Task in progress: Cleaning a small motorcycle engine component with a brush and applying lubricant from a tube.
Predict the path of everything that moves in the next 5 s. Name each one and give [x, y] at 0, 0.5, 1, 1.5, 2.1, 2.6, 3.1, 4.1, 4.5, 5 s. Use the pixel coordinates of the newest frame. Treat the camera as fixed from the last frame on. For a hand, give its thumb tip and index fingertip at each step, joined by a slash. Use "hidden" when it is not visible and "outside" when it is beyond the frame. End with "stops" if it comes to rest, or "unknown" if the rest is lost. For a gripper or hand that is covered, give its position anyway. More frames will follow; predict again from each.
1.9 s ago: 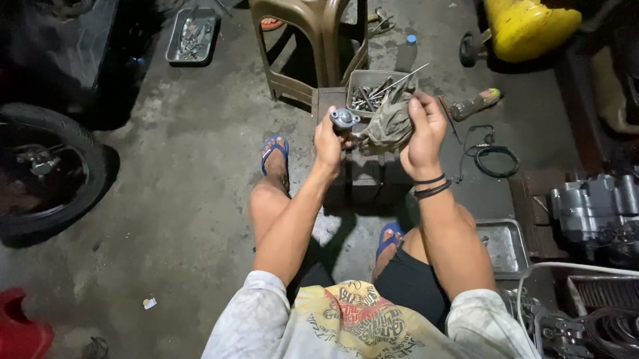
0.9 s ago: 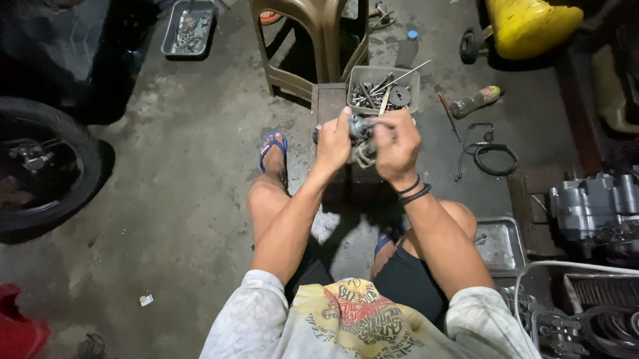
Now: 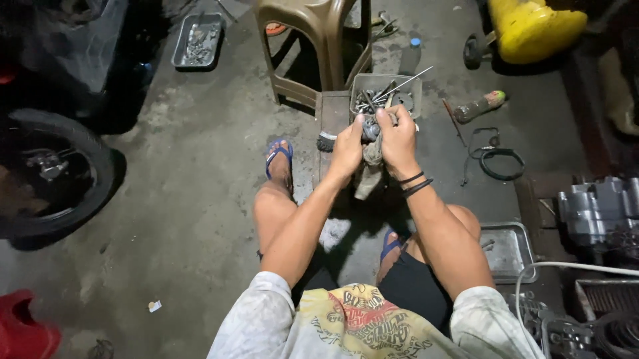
silver two-hole engine component: [369, 129] [346, 127] [344, 132] [343, 123] [350, 128] [341, 120] [328, 124] [316, 128] [335, 124] [355, 142]
dirty gray rag: [371, 165] [364, 173] [351, 160] [354, 141] [360, 134] [335, 138] [306, 136] [327, 125] [349, 117] [361, 131]
left hand: [359, 118]/[371, 135] [331, 114]/[350, 118] [336, 121]/[351, 127] [335, 116]/[349, 122] [340, 118]/[356, 125] [334, 112]/[348, 118] [320, 113]/[338, 121] [296, 109]/[328, 119] [300, 110]/[353, 123] [321, 120]/[370, 143]
right hand: [383, 108]/[383, 119] [367, 137]/[368, 131] [351, 134]/[348, 131] [350, 132]/[348, 131] [357, 125]/[356, 125] [343, 131]/[339, 131] [341, 115]/[341, 114] [366, 107]/[369, 103] [374, 123]/[376, 114] [381, 131]/[385, 129]

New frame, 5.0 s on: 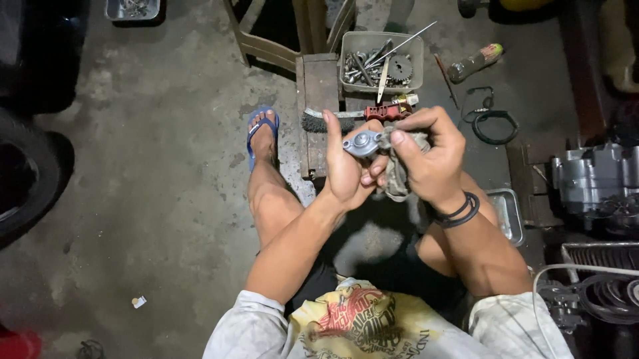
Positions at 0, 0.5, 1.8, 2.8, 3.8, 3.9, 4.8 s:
silver two-hole engine component: [363, 144] [370, 148] [372, 152] [334, 109] [359, 147] [358, 146] [387, 143]
dirty gray rag: [397, 168] [404, 163] [417, 150] [378, 129] [404, 134] stops
small yellow lubricant tube: [400, 101] [400, 101] [400, 101] [400, 101] [403, 104] [407, 105] [393, 113]
left hand: [318, 116]/[382, 145] [327, 119]/[389, 149] [330, 144]/[387, 150] [306, 89]/[349, 102] [321, 134]/[373, 141] [321, 132]/[371, 139] [399, 116]/[403, 96]
right hand: [397, 130]/[401, 126] [400, 131]/[404, 128] [411, 129]/[416, 120] [376, 146]/[374, 123] [409, 104]/[422, 99] [413, 104]/[429, 99] [415, 110]/[416, 94]

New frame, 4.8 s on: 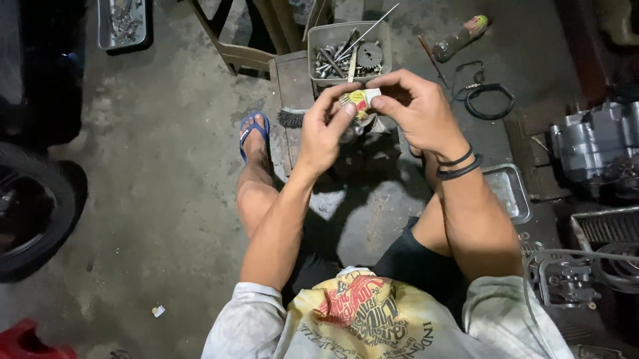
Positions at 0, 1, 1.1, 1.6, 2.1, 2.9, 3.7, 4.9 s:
silver two-hole engine component: [348, 133] [339, 135] [339, 135] [337, 131] [325, 117] [318, 112] hidden hidden
small yellow lubricant tube: [355, 102] [348, 109] [349, 111] [350, 109] [327, 91] [330, 94] [378, 105] [354, 143]
white tube cap: [372, 97] [358, 105] [361, 101] [363, 92] [400, 87] [383, 88] stops
left hand: [354, 104]/[358, 83] [352, 105]/[353, 115] [353, 104]/[352, 114] [342, 94]/[349, 105] [325, 92]/[320, 74] [338, 99]/[327, 77] [379, 110]/[377, 95] [351, 147]/[353, 130]
right hand: [371, 96]/[371, 80] [365, 110]/[361, 100] [357, 117]/[362, 73] [372, 103]/[365, 88] [400, 92]/[401, 70] [391, 85]/[408, 78] [381, 108]/[384, 93] [356, 148]/[356, 128]

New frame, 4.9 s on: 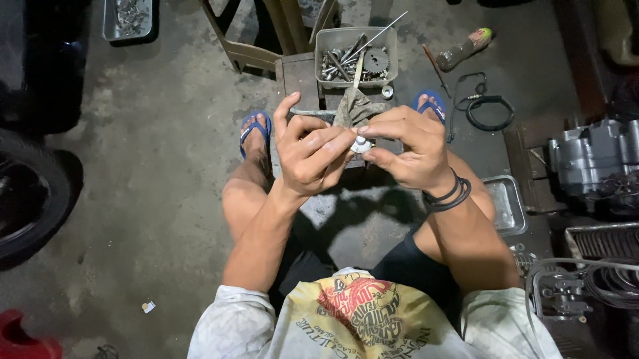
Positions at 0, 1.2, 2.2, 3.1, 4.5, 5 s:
small yellow lubricant tube: [360, 145] [371, 109] [358, 100] [359, 104] [341, 119] [349, 131]
white tube cap: [387, 92] [387, 92] [387, 92] hidden [350, 109] [351, 115]
left hand: [356, 149]/[358, 132] [369, 133]/[353, 94] [355, 102]/[351, 89] [359, 105]/[355, 91] [344, 121]/[345, 110] [350, 134]/[347, 127]
right hand: [361, 151]/[361, 130] [379, 109]/[387, 65] [400, 66]/[431, 28] [403, 76]/[418, 41] [357, 112]/[348, 69] [349, 113]/[338, 82]

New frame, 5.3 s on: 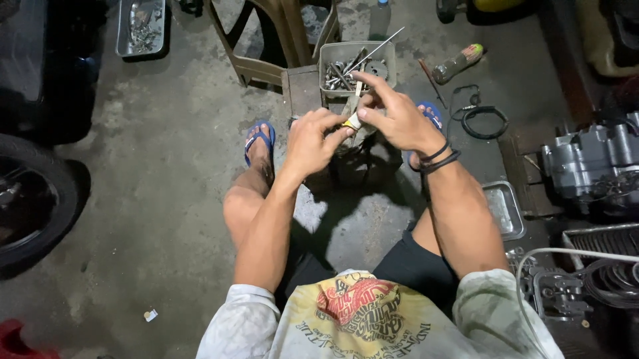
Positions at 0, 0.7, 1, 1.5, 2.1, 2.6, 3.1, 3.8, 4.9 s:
silver two-hole engine component: hidden hidden hidden [333, 131] [335, 125] [334, 113] [331, 100] [320, 108] [319, 129]
small yellow lubricant tube: [348, 124] [358, 124] [357, 122] [399, 82] [401, 103] [370, 105] [370, 105] hidden hidden
white tube cap: [355, 120] [362, 121] [362, 119] [410, 81] [392, 93] [377, 102] stops
left hand: [350, 132]/[348, 123] [353, 127]/[352, 122] [355, 129]/[353, 121] [327, 97]/[345, 107] [318, 97]/[344, 106] [325, 119]/[339, 99] [340, 115]/[324, 85] [341, 113]/[328, 100] [338, 124]/[329, 130]
right hand: [358, 114]/[352, 76] [357, 107]/[363, 94] [362, 107]/[360, 85] [408, 81]/[423, 51] [405, 97]/[423, 78] [404, 89]/[415, 69] [398, 83]/[415, 51] [342, 126]/[357, 71] [330, 148]/[328, 117]

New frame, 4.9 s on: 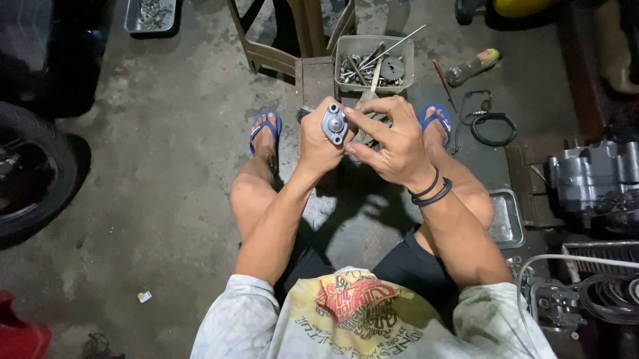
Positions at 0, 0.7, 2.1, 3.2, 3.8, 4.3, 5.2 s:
silver two-hole engine component: [334, 124] [336, 128] [342, 125] [348, 118] [345, 115] [349, 119] [355, 127]
left hand: [354, 120]/[344, 125] [361, 123]/[342, 127] [356, 136]/[348, 110] [356, 131]/[349, 108] [360, 129]/[349, 107] [356, 131]/[348, 108] [366, 149]/[364, 124]
right hand: [346, 144]/[347, 112] [345, 142]/[349, 112] [354, 145]/[356, 109] [359, 127]/[361, 114] [356, 134]/[356, 100] [371, 133]/[358, 110] [369, 132]/[367, 118]

